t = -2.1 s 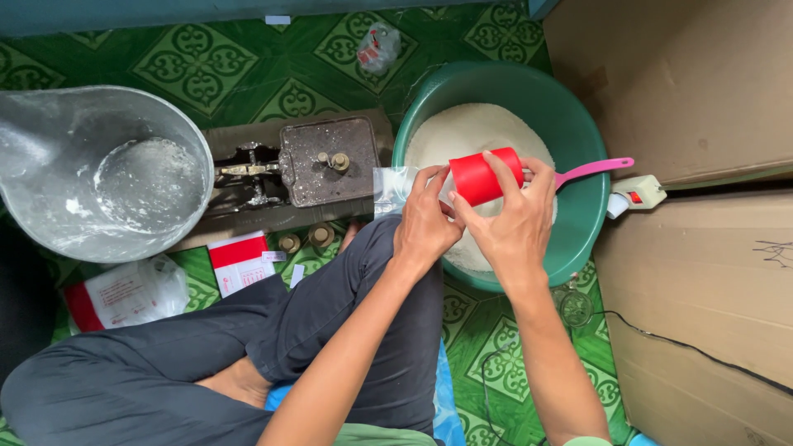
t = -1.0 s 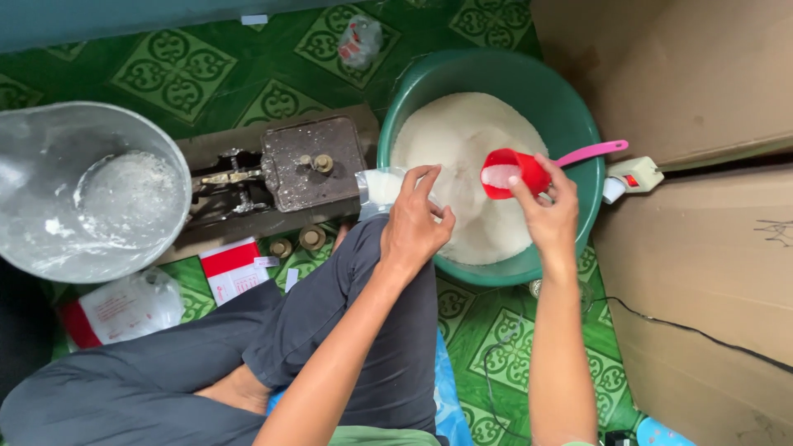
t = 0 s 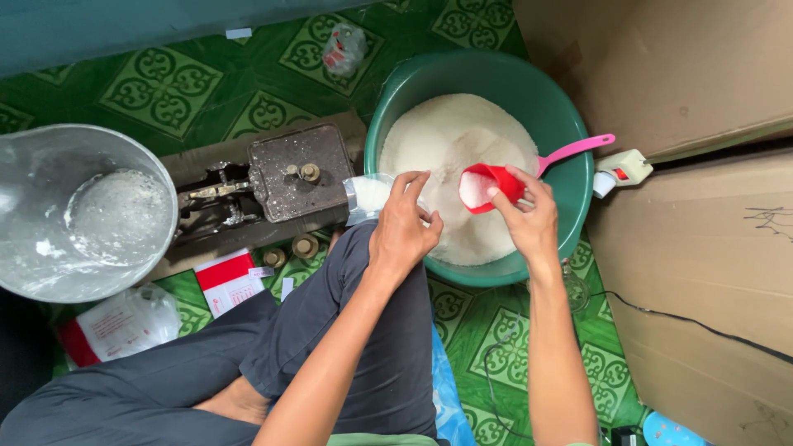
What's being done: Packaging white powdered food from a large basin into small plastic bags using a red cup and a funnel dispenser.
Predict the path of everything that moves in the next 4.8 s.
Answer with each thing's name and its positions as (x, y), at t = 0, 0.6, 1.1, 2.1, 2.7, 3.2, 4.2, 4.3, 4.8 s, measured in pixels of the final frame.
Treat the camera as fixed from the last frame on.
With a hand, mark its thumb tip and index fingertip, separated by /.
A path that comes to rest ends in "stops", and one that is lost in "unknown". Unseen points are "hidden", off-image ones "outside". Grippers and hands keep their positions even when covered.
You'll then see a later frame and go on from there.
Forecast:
red plastic cup: (491, 187) (465, 180) (461, 176) (476, 177) (467, 198) (475, 202) (466, 210) stops
small clear plastic bag of powder: (372, 196) (367, 197) (364, 196) (364, 193) (364, 190) (383, 193) (198, 326) (162, 338) (19, 327)
left hand: (431, 218)/(427, 178) (433, 215)/(423, 174) (429, 213)/(419, 169) (428, 212)/(420, 170) (423, 212)/(419, 171) (390, 219)/(387, 172) (185, 332)/(188, 329) (139, 351)/(144, 322) outside
right hand: (488, 193)/(510, 166) (440, 198)/(470, 156) (424, 199)/(455, 157) (463, 186)/(489, 150) (444, 215)/(465, 184) (457, 208)/(488, 180) (218, 307)/(215, 308) (177, 318)/(178, 317) (47, 300)/(36, 291)

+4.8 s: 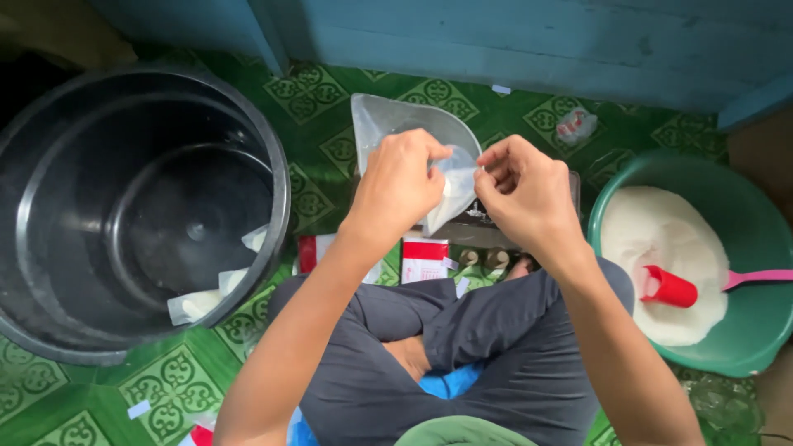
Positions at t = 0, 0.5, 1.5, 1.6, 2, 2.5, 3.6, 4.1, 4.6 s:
small clear plastic bag of powder: (451, 188) (452, 168) (459, 151) (457, 152) (451, 155) (447, 163) (445, 188) (442, 183) (434, 162)
left hand: (428, 169)/(446, 151) (434, 156)/(444, 140) (448, 162)/(461, 132) (450, 164)/(459, 134) (450, 159)/(450, 130) (441, 154)/(440, 138) (431, 211)/(420, 166) (439, 214)/(431, 185) (430, 169)/(421, 150)
right hand: (482, 178)/(482, 170) (475, 160)/(477, 150) (459, 165)/(466, 149) (462, 162)/(468, 152) (468, 156)/(469, 149) (467, 159)/(474, 144) (458, 142)/(454, 141) (464, 145)/(462, 144) (449, 141)/(446, 139)

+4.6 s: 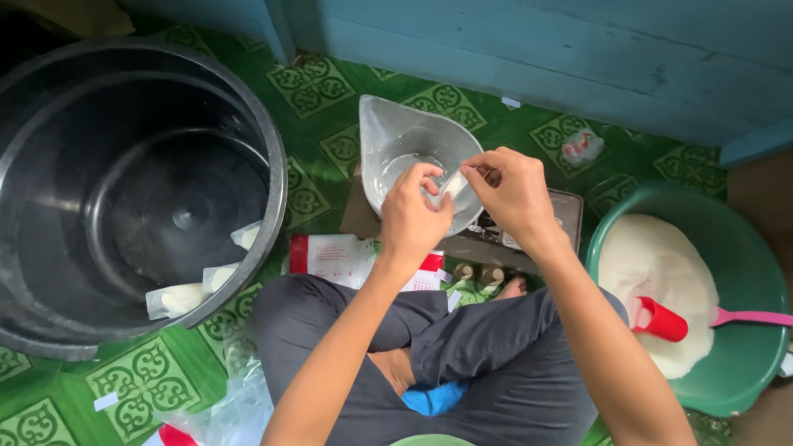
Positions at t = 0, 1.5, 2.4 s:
left hand: (448, 197)/(441, 176) (441, 238)/(429, 208) outside
right hand: (471, 170)/(468, 167) (479, 192)/(495, 160) (346, 406)/(330, 388)

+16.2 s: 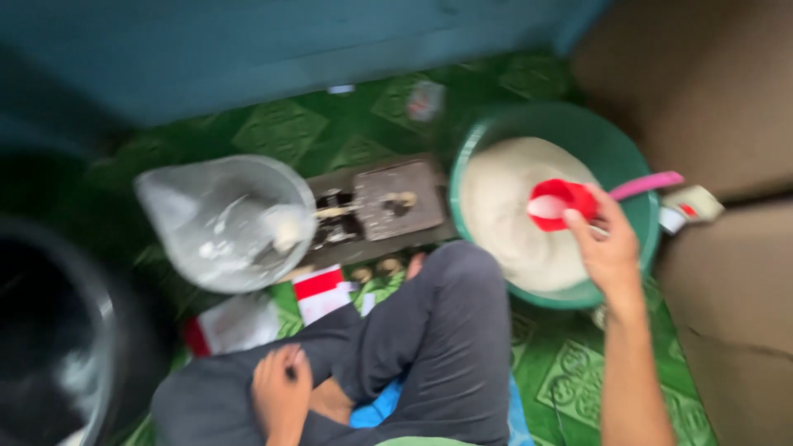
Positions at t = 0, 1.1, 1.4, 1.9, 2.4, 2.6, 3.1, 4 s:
red plastic cup: (561, 203) (299, 214) (273, 215) (272, 215) (273, 213) (275, 212) (280, 208) (269, 213)
left hand: (297, 359)/(296, 351) (299, 333)/(299, 336) stops
right hand: (569, 219)/(588, 189) (299, 242)/(310, 181) (275, 251)/(276, 187) (277, 250)/(274, 190) (278, 249)/(274, 189) (279, 248)/(275, 189) (281, 244)/(285, 183) (274, 250)/(271, 192)

